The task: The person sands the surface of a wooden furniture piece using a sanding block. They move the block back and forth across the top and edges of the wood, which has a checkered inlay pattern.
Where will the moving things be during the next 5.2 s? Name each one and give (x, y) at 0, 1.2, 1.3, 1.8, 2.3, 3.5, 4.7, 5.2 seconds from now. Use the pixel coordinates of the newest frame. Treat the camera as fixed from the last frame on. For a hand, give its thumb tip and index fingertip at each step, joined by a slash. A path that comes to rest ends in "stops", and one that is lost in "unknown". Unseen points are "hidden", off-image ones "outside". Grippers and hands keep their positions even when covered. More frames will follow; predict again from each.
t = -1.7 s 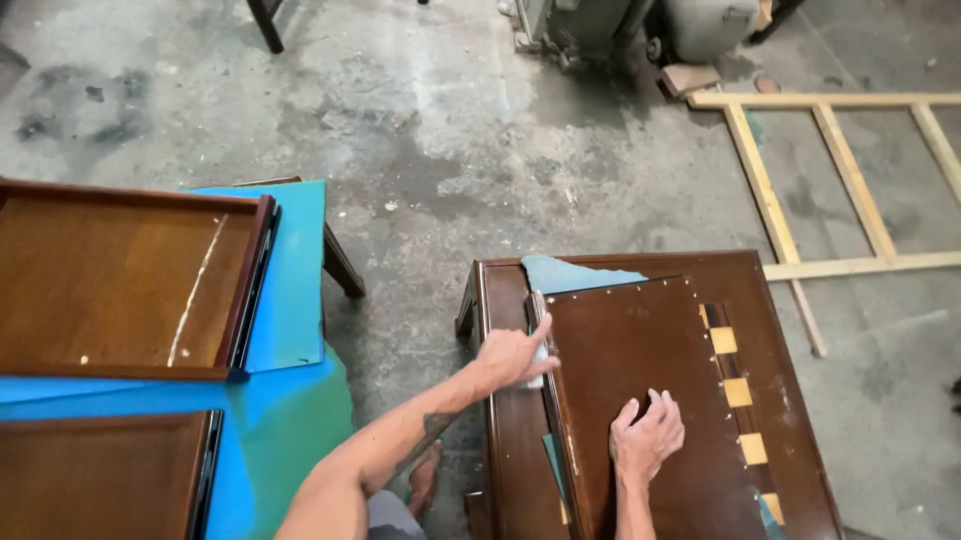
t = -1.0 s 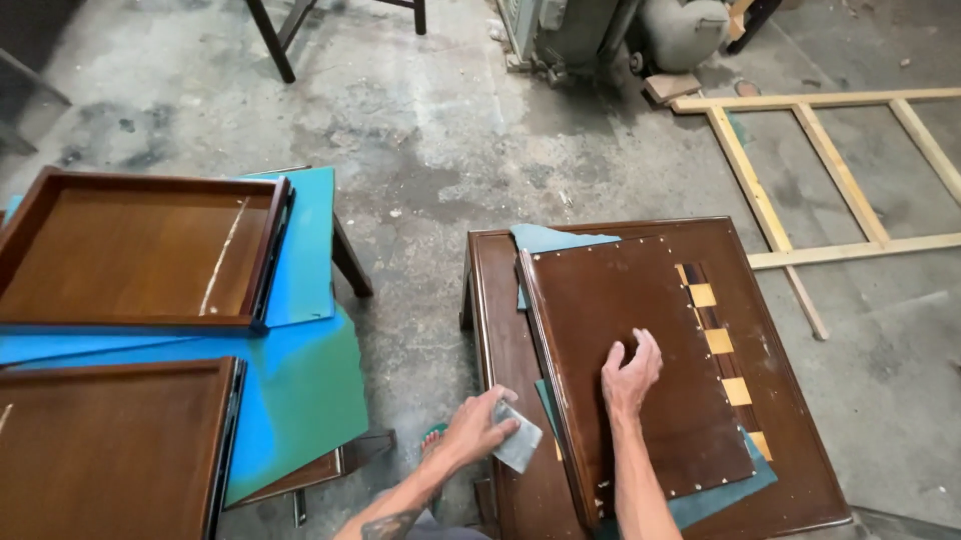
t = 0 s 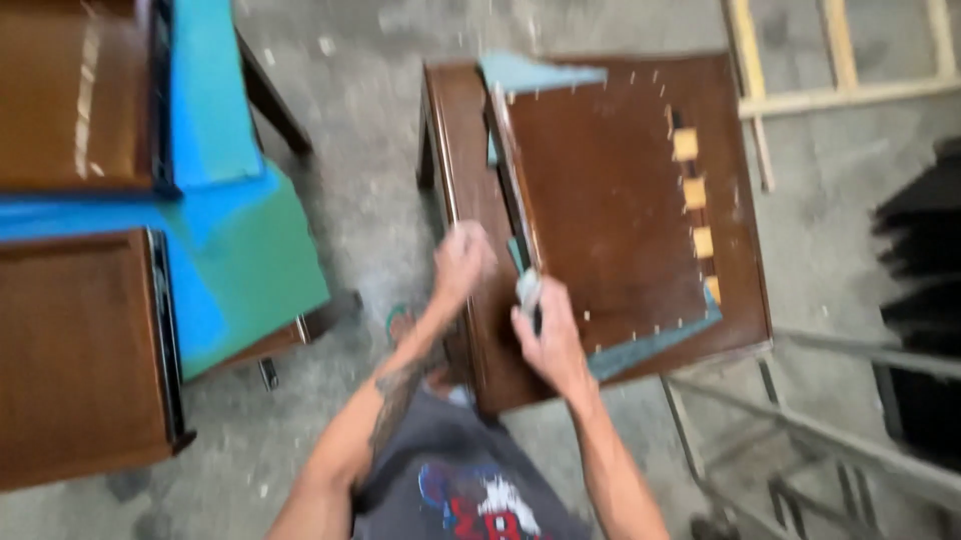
gray sandpaper sanding block: (529, 295) (506, 131) (504, 126) (507, 136) (505, 131) (508, 138) (543, 135) (542, 133)
left hand: (485, 240)/(486, 238) (469, 225)/(441, 223) stops
right hand: (513, 309)/(526, 288) (492, 148)/(501, 120) (490, 143)/(499, 113) (495, 155)/(505, 125) (494, 148)/(502, 116) (497, 159)/(505, 125) (527, 124)/(532, 136) (528, 121)/(534, 137)

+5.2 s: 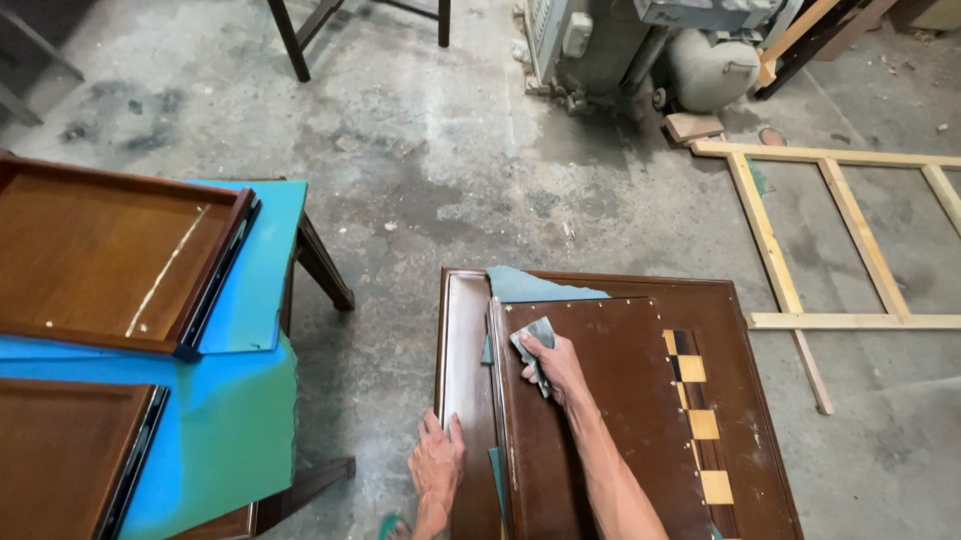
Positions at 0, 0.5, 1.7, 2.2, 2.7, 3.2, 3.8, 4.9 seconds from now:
gray sandpaper sanding block: (533, 345) (534, 344) (533, 345) (546, 326) (523, 306) stops
right hand: (521, 333)/(526, 347) (522, 332)/(526, 348) (520, 331)/(525, 347) (535, 318)/(543, 326) (509, 311)/(527, 308) (510, 317)/(528, 313) stops

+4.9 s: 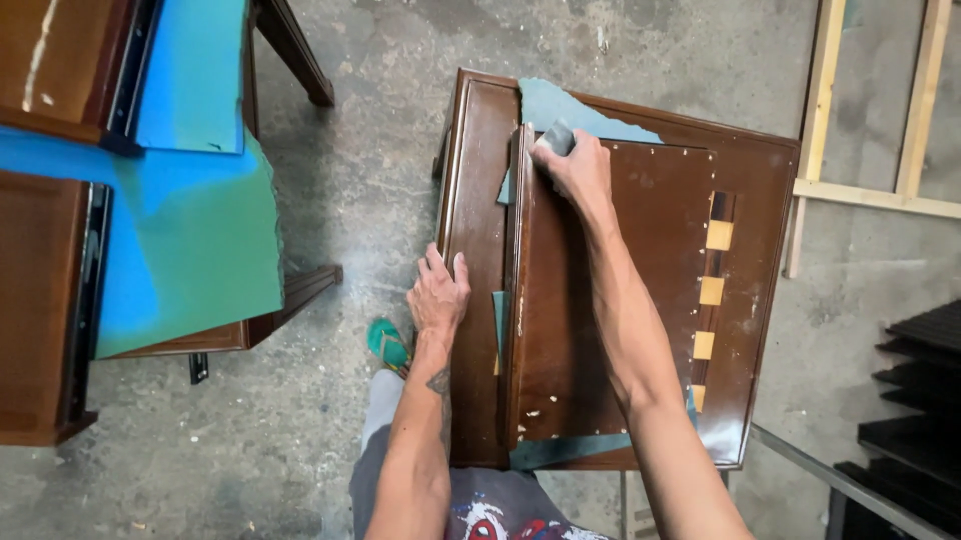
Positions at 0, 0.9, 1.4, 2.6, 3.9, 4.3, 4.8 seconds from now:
gray sandpaper sanding block: (557, 139) (518, 230) (521, 247) (613, 414) (626, 524) outside (690, 520)
left hand: (460, 258)/(433, 246) (461, 259)/(433, 247) (460, 258)/(433, 246) (457, 254)/(433, 256) (618, 513)/(614, 487) (657, 535)/(651, 527) (673, 427)/(694, 406)
right hand: (538, 150)/(558, 154) (515, 213)/(519, 176) (519, 234)/(522, 199) (623, 400)/(617, 398) outside outside (683, 513)/(693, 511)

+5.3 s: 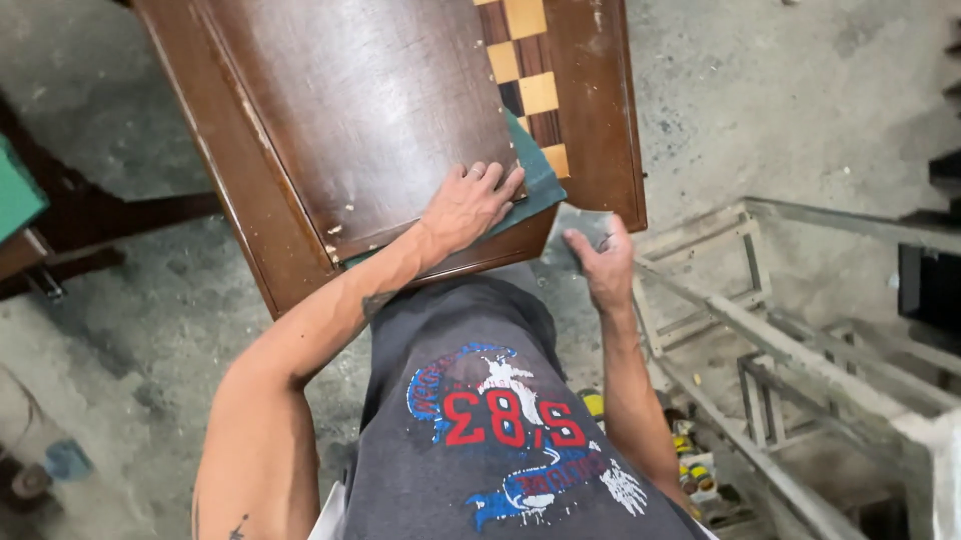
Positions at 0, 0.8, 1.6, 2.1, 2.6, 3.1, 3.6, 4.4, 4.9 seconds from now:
gray sandpaper sanding block: (577, 239) (546, 185) (530, 166) (537, 162) (552, 185) (543, 174) (548, 180) (580, 243) (600, 220)
left hand: (511, 204)/(522, 173) (434, 126)/(408, 90) (431, 131)/(401, 91) (436, 130)/(405, 93) (435, 128)/(407, 90) (441, 131)/(416, 97) (440, 139)/(408, 103) (466, 178)/(433, 147) (478, 178)/(434, 146)
right hand: (560, 229)/(580, 229) (523, 161)/(539, 158) (509, 137)/(522, 140) (512, 133)/(526, 136) (525, 167)/(537, 166) (509, 155)/(527, 149) (517, 163)/(522, 162) (557, 223)/(561, 224) (580, 195)/(588, 201)

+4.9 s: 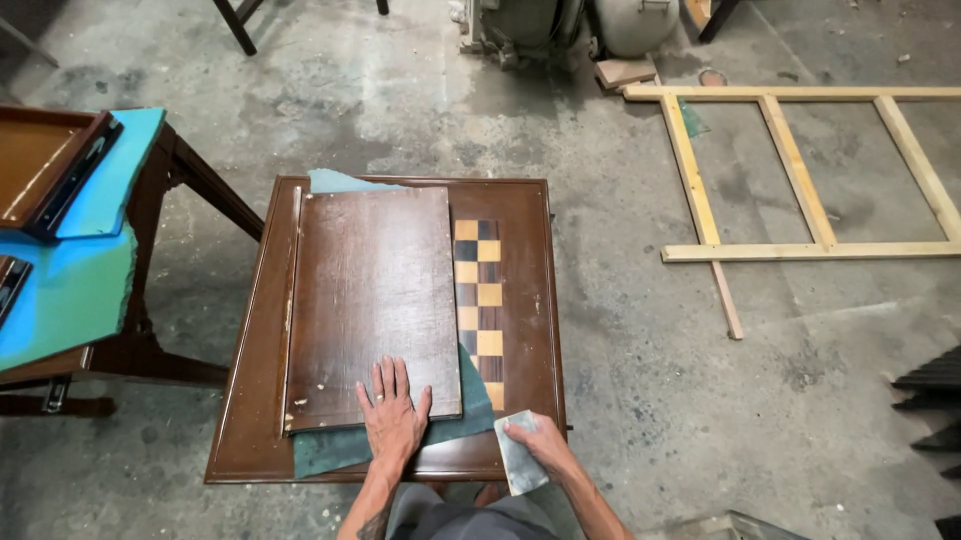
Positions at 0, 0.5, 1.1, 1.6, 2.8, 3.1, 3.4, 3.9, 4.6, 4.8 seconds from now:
gray sandpaper sanding block: (520, 453) (508, 459) (489, 458) (458, 476) (379, 496) (374, 501) (360, 507) (353, 491) (344, 478) (344, 478)
left hand: (426, 391)/(399, 358) (428, 393)/(400, 358) (428, 395)/(401, 361) (364, 408)/(350, 370) (350, 413)/(341, 371) (349, 412)/(340, 371) (347, 415)/(338, 374) (150, 280)/(172, 259) (263, 411)/(261, 432) (272, 447)/(277, 462)
right hand: (504, 425)/(511, 434) (491, 431)/(497, 440) (476, 428)/(476, 435) (461, 444)/(460, 447) (378, 458)/(378, 470) (372, 463)/(372, 475) (358, 465)/(354, 480) (355, 454)/(354, 460) (346, 443)/(346, 448) (349, 442)/(347, 450)

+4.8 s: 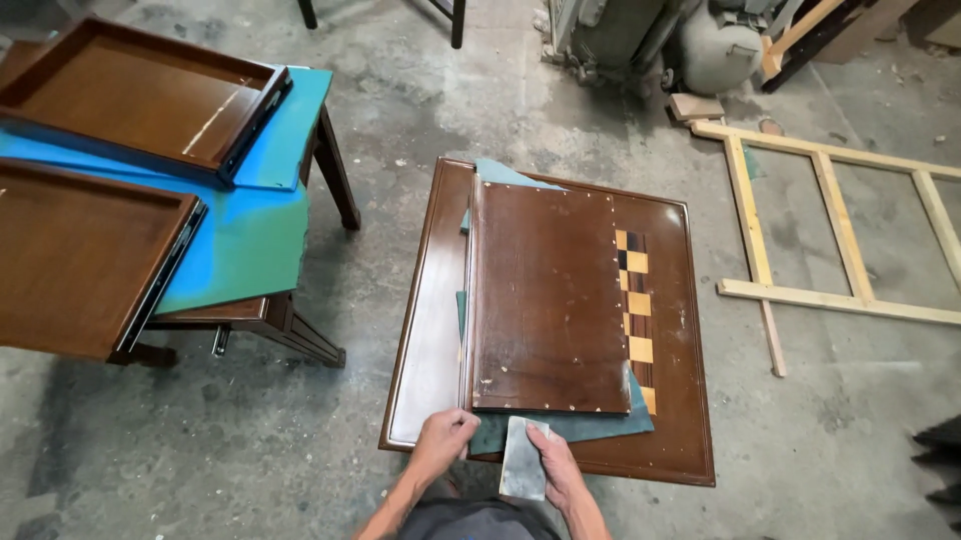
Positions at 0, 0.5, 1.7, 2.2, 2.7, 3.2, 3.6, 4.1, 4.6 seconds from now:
gray sandpaper sanding block: (522, 459) (515, 466) (444, 456) (476, 455) (542, 466) (515, 466) (465, 471) (492, 400) (492, 393)
left hand: (477, 421)/(477, 435) (509, 442)/(506, 430) (432, 438)/(430, 428) (456, 443)/(456, 439) (534, 462)/(513, 449) (509, 450)/(508, 465) (458, 437)/(464, 463) (470, 409)/(455, 370) (467, 404)/(457, 373)
right hand: (528, 425)/(520, 432) (516, 430)/(509, 435) (483, 431)/(478, 398) (507, 439)/(496, 415) (554, 460)/(538, 455) (516, 525)/(510, 456) (470, 520)/(460, 447) (487, 450)/(479, 393) (489, 431)/(478, 386)

